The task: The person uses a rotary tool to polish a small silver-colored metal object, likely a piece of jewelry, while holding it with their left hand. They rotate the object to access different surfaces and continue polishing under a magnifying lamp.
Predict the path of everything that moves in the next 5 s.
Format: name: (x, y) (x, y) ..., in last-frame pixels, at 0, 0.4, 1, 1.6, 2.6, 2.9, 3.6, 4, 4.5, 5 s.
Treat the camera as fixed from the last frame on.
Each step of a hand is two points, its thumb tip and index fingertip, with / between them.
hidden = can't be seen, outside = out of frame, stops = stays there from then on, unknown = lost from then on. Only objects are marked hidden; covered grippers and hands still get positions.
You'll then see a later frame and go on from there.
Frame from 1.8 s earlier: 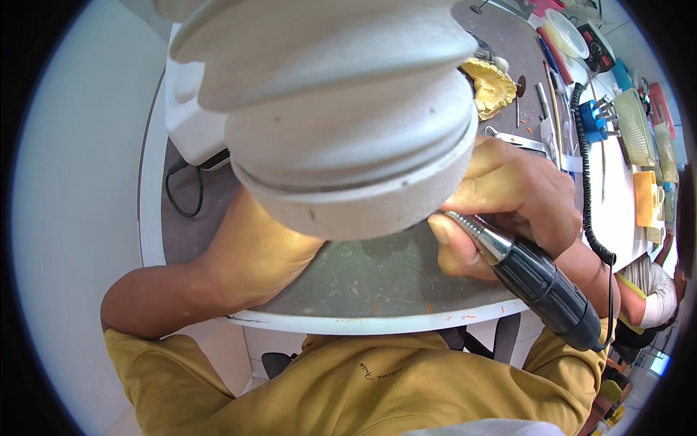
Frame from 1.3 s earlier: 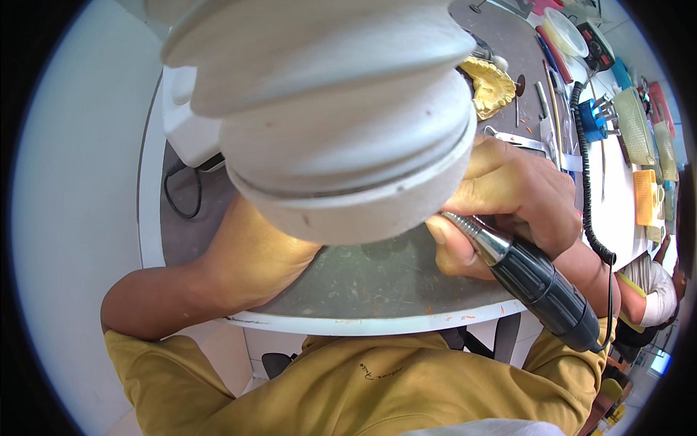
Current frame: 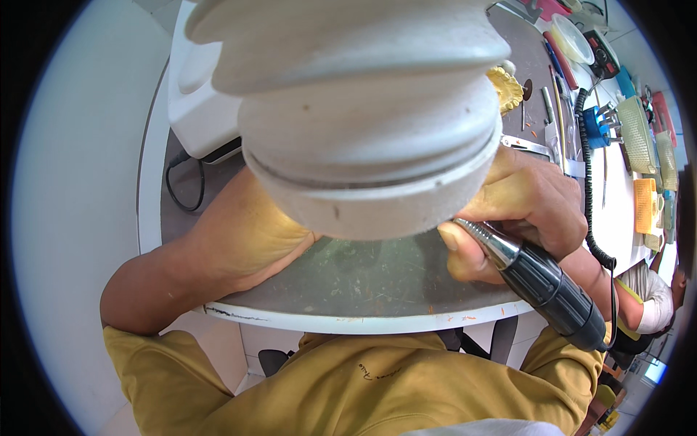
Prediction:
left hand: (344, 182)/(353, 174) (353, 174)/(374, 170) (359, 177)/(368, 163) (360, 181)/(363, 166) (357, 186)/(360, 169) (357, 188)/(360, 170) (354, 186)/(358, 172) (360, 188)/(362, 171) (358, 184)/(360, 167) (352, 185)/(355, 168)

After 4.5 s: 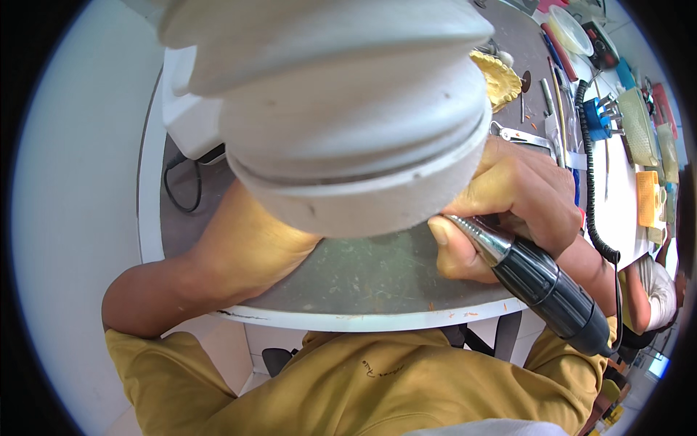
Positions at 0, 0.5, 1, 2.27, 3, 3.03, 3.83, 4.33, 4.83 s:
black and silver rotary tool handpiece: (530, 278) (523, 274) (528, 277) (526, 282) (541, 243) (540, 244) (547, 270) (542, 267) (534, 273)
left hand: (353, 180)/(356, 163) (347, 181)/(351, 164) (344, 181)/(347, 164) (348, 176)/(352, 162) (350, 165)/(355, 150) (354, 164)/(361, 151) (367, 160)/(379, 136) (362, 161)/(388, 138) (363, 167)/(388, 141)
right hand: (430, 212)/(451, 195) (432, 209)/(451, 197) (435, 206)/(445, 194) (427, 217)/(450, 197) (440, 186)/(453, 143) (437, 187)/(450, 144) (454, 225)/(464, 177) (445, 220)/(474, 188) (435, 218)/(457, 192)

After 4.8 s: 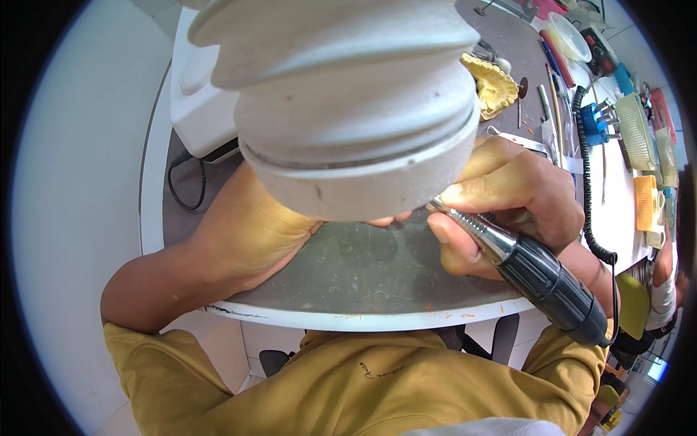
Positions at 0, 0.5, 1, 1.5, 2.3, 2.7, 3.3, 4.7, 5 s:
left hand: (368, 167)/(391, 144) (368, 168)/(387, 149) (352, 183)/(353, 155) (352, 189)/(355, 155) (356, 183)/(358, 148) (361, 184)/(362, 151) (357, 187)/(360, 156) (342, 192)/(348, 163) (341, 191)/(347, 161)
right hand: (436, 217)/(457, 191) (429, 217)/(451, 190) (442, 212)/(461, 188) (426, 206)/(453, 190) (432, 215)/(459, 190) (426, 209)/(454, 189) (432, 215)/(457, 195) (424, 211)/(449, 190) (427, 217)/(453, 192)

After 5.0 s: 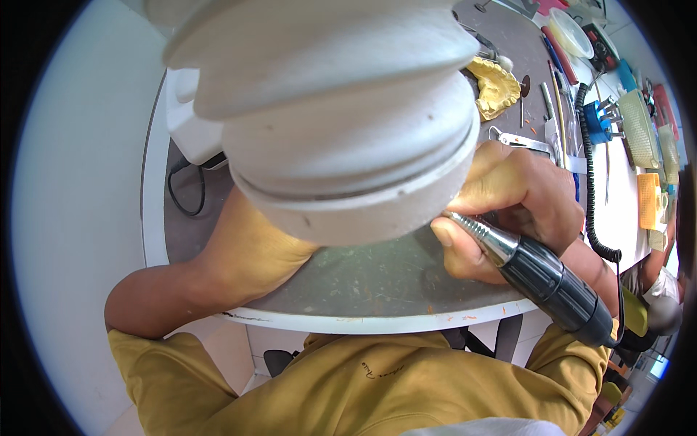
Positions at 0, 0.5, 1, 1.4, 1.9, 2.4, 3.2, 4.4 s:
black and silver rotary tool handpiece: (536, 274) (536, 272) (531, 277) (541, 267) (524, 281) (531, 281) (533, 276) (536, 271)
left hand: (342, 196)/(347, 165) (356, 192)/(360, 161) (360, 194)/(367, 173) (347, 191)/(350, 164) (353, 183)/(358, 143) (347, 187)/(350, 151) (339, 189)/(344, 156) (342, 185)/(340, 150)
right hand: (429, 222)/(455, 198) (438, 214)/(461, 192) (437, 209)/(455, 196) (441, 212)/(466, 188) (429, 204)/(453, 192) (424, 217)/(457, 189) (429, 214)/(456, 187) (432, 215)/(455, 186)

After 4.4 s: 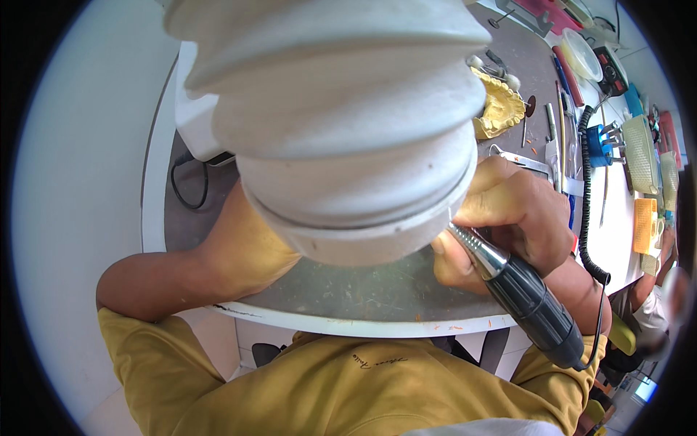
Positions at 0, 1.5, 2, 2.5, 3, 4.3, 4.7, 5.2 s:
black and silver rotary tool handpiece: (522, 293) (525, 294) (524, 296) (545, 272) (555, 226) (557, 219) (562, 217) (536, 250)
left hand: (341, 191)/(342, 156) (343, 186)/(346, 150) (345, 187)/(347, 149) (331, 177)/(341, 150) (339, 178)/(353, 151) (346, 181)/(362, 157) (351, 179)/(362, 154) (361, 186)/(371, 154)
right hand: (426, 230)/(451, 204) (427, 237)/(454, 210) (424, 239)/(453, 212) (441, 238)/(469, 199) (461, 228)/(473, 195) (452, 225)/(467, 192) (465, 202)/(478, 172) (430, 205)/(450, 158)

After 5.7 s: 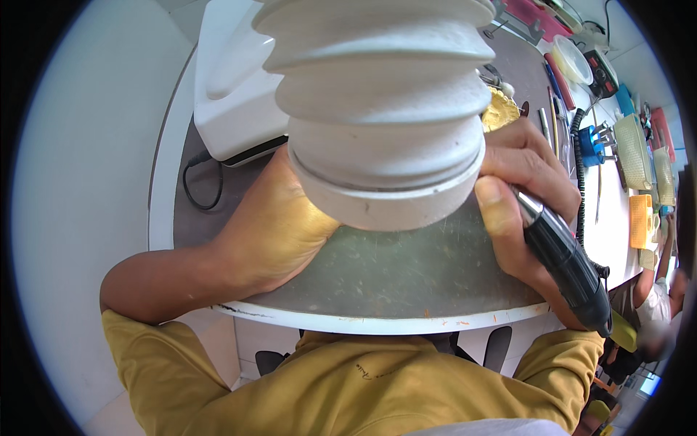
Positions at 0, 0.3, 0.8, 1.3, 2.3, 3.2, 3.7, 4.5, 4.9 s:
black and silver rotary tool handpiece: (553, 249) (534, 277) (531, 277) (532, 274) (530, 269) (533, 265) (539, 257) (541, 260) (535, 260)
left hand: (375, 179)/(385, 143) (370, 185)/(378, 156) (365, 181)/(376, 152) (355, 187)/(364, 162) (351, 188)/(361, 166) (351, 183)/(360, 156) (359, 187)/(363, 157) (366, 187)/(369, 157) (363, 189)/(369, 160)
right hand: (469, 198)/(468, 156) (454, 229)/(478, 199) (442, 237)/(462, 202) (442, 235)/(466, 204) (438, 231)/(463, 202) (435, 241)/(458, 202) (440, 236)/(469, 201) (442, 238)/(471, 202) (439, 233)/(466, 200)

